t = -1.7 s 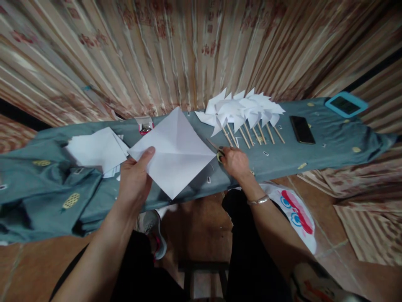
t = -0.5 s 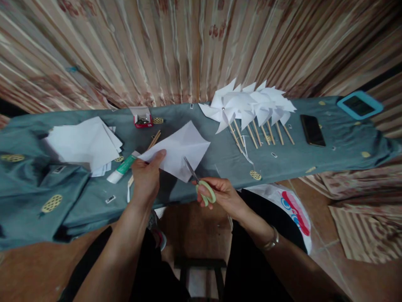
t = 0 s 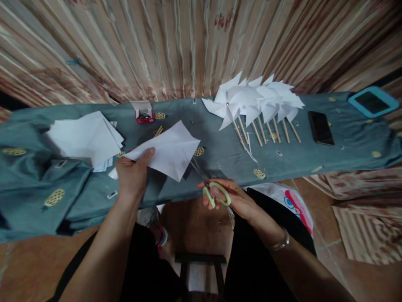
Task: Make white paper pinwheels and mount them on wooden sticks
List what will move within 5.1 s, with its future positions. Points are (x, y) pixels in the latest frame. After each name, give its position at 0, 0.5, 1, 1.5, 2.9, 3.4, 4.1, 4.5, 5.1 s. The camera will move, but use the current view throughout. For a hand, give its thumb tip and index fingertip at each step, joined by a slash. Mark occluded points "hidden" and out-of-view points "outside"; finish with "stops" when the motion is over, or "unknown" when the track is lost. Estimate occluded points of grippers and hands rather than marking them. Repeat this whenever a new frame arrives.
square white paper sheet: (169, 150) (170, 134) (175, 133) (176, 135) (175, 133) (174, 133) (173, 134) (174, 135) (180, 138)
green-handled scissors: (208, 184) (193, 187) (193, 184) (194, 184) (193, 184) (193, 184) (194, 186) (195, 186) (196, 183)
left hand: (155, 147)/(151, 147) (157, 139)/(150, 139) (163, 139)/(155, 139) (161, 138)/(153, 133) (160, 137)/(155, 134) (159, 136)/(152, 131) (158, 136)/(153, 135) (159, 137)/(154, 137) (164, 140)/(160, 144)
right hand: (210, 189)/(198, 190) (197, 204)/(184, 193) (197, 198)/(184, 189) (198, 200)/(186, 189) (196, 200)/(185, 189) (192, 204)/(185, 189) (192, 202)/(187, 189) (192, 201)/(188, 189) (193, 198)/(188, 186)

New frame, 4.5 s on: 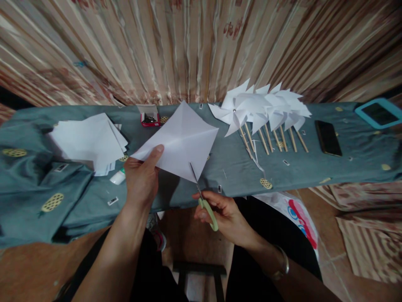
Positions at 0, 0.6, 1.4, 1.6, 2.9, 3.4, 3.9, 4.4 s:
square white paper sheet: (182, 142) (188, 145) (193, 149) (194, 149) (195, 149) (200, 151) (199, 151) (199, 154)
green-handled scissors: (202, 196) (203, 193) (205, 192) stops
left hand: (166, 144)/(162, 143) (171, 147)/(167, 151) (177, 150)/(173, 147) (177, 150)/(173, 148) (179, 151)/(174, 150) (184, 154)/(180, 151) stops
right hand: (198, 212)/(193, 198) (199, 209)/(194, 195) (200, 208)/(196, 193) (200, 206)/(196, 191) (203, 204)/(198, 190) (205, 200)/(201, 192) (202, 200)/(202, 196) (202, 201)/(202, 194)

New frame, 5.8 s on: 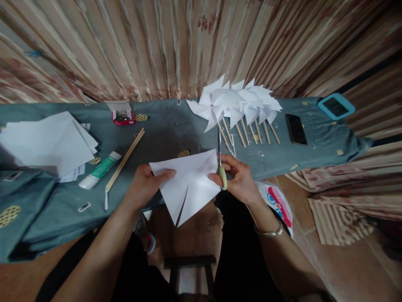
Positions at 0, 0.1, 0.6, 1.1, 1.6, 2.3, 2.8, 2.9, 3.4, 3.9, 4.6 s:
square white paper sheet: (188, 180) (190, 178) (195, 149) (187, 145) (158, 131) (168, 138) (168, 138) (168, 138) (167, 138) (167, 137) (171, 140)
green-handled scissors: (220, 164) (223, 162) (225, 150) (221, 151) (201, 187) stops
left hand: (178, 172)/(172, 170) (175, 167)/(173, 166) (211, 183)/(197, 154) (192, 158)/(185, 154) (170, 145)/(161, 136) (179, 151)/(172, 143) unknown
right hand: (207, 179)/(211, 162) (208, 175)/(212, 162) (209, 159)/(217, 148) (205, 162)/(210, 154) (194, 205)/(192, 193) stops

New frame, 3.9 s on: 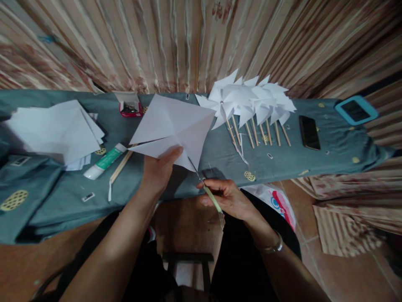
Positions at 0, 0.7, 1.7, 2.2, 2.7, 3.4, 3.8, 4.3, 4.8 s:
square white paper sheet: (174, 132) (178, 135) (181, 137) (182, 136) (177, 130) (170, 128) (176, 133) stops
green-handled scissors: (205, 186) (205, 185) (206, 184) (205, 183) (199, 178) (192, 178) stops
left hand: (184, 148)/(177, 140) (187, 150)/(178, 139) (189, 152)/(180, 140) (191, 152)/(182, 143) (189, 150)/(183, 146) (183, 152)/(179, 153) (184, 158)/(181, 157) stops
right hand: (198, 203)/(195, 192) (199, 201)/(196, 191) (198, 200)/(196, 190) (197, 199)/(196, 189) (191, 194)/(191, 184) (181, 198)/(183, 185) (184, 197)/(183, 187) stops

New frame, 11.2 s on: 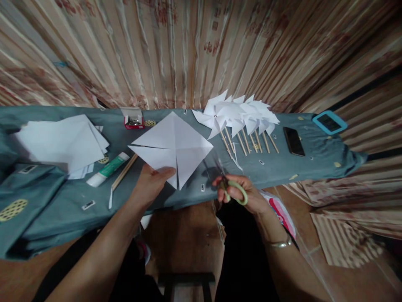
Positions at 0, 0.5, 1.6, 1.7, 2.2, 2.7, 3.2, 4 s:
square white paper sheet: (174, 148) (192, 172) (177, 153) (174, 150) (161, 143) stops
green-handled scissors: (225, 182) (228, 164) (211, 168) (208, 169) (198, 195) stops
left hand: (177, 169)/(175, 162) (186, 189)/(185, 182) (190, 173)/(181, 161) (187, 171)/(179, 159) (176, 164)/(165, 147) stops
right hand: (224, 189)/(215, 184) (218, 174)/(219, 165) (195, 180)/(202, 172) (194, 182)/(199, 176) (198, 206)/(188, 200) (196, 208)/(189, 202) (196, 207)/(189, 203) (193, 210)/(189, 202)

